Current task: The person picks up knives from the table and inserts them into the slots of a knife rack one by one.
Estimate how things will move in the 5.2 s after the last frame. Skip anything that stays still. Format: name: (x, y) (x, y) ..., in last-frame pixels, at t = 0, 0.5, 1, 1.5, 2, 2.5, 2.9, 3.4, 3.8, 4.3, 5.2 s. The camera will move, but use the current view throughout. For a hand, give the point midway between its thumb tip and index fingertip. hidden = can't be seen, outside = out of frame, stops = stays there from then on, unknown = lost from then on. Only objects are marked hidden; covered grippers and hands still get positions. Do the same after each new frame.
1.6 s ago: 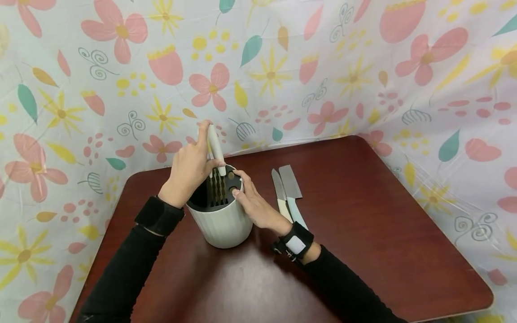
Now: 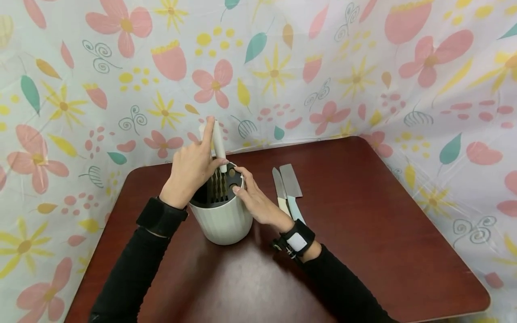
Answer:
left hand: (227, 140) (226, 140) (234, 140) (249, 168) (266, 205) (274, 225) (272, 240) stops
right hand: (241, 177) (242, 176) (262, 155) (276, 166) (277, 204) (280, 221) (277, 234) (278, 235) (278, 236) (276, 234) (277, 219)

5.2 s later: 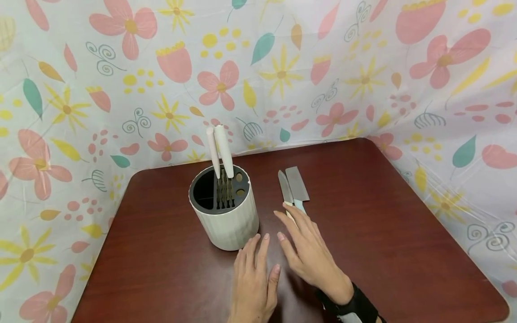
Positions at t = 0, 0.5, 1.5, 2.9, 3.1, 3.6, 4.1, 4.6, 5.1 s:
cleaver with light blue handle: (298, 196) (298, 196) (298, 196) (298, 197) (297, 197) (297, 197) (300, 196) (303, 190) (304, 184)
left hand: (280, 248) (291, 254) (303, 264) (317, 273) (318, 274) (318, 275) (316, 272) (315, 268) (313, 264)
right hand: (286, 225) (294, 215) (306, 216) (316, 228) (315, 229) (316, 229) (322, 227) (324, 213) (324, 198)

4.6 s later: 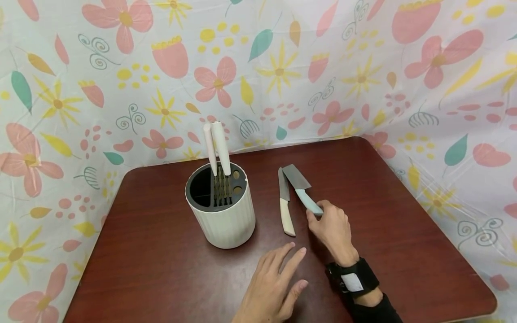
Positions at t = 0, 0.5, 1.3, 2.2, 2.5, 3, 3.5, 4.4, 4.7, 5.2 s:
cleaver with light blue handle: (301, 188) (301, 181) (302, 179) (305, 174) (307, 176) (309, 181) (306, 189) (300, 203) (301, 209) (302, 217)
left hand: (313, 264) (311, 261) (310, 252) (308, 236) (308, 228) (313, 219) (317, 215) (318, 219) (321, 224) (317, 233)
right hand: (321, 210) (321, 196) (318, 186) (320, 177) (319, 177) (321, 182) (318, 190) (319, 207) (321, 213) (320, 222)

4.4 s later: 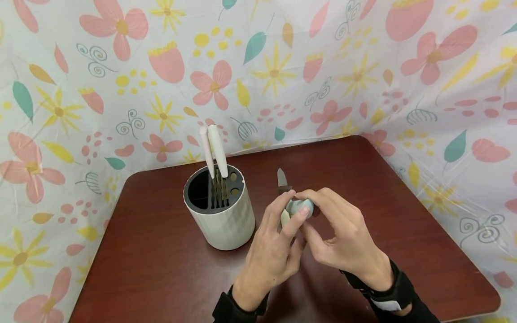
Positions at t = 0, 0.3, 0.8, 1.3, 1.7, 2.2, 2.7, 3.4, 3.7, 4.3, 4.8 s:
cleaver with light blue handle: (293, 204) (294, 209) (294, 217) (296, 223) (299, 228) (297, 230) (293, 235) (280, 238) (272, 246) (253, 245) (242, 244)
left hand: (312, 219) (314, 224) (311, 233) (315, 237) (318, 241) (312, 243) (305, 244) (295, 246) (287, 246) (270, 245) (260, 244)
right hand: (311, 207) (313, 213) (312, 221) (310, 225) (310, 227) (302, 230) (294, 234) (281, 232) (282, 218) (274, 195) (264, 188)

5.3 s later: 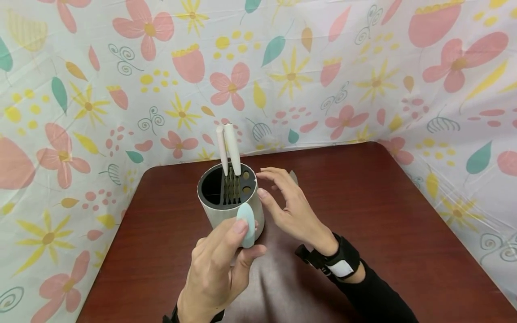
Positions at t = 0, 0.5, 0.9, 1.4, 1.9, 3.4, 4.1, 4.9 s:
cleaver with light blue handle: (246, 233) (239, 239) (229, 242) (223, 239) hidden (215, 187) stops
left hand: (262, 238) (256, 248) (240, 264) (227, 266) unknown
right hand: (265, 184) (258, 181) stops

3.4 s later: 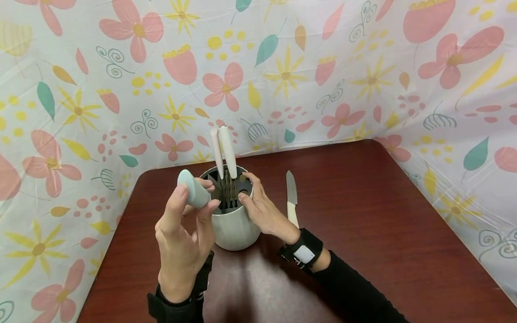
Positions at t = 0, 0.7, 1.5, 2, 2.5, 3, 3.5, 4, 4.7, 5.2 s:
cleaver with light blue handle: (206, 195) (207, 192) (206, 195) (204, 196) (215, 192) (216, 190) (215, 186) (220, 186) (220, 181) (221, 179)
left hand: (210, 195) (210, 187) (207, 198) (203, 198) (217, 187) (219, 183) (215, 175) (227, 181) stops

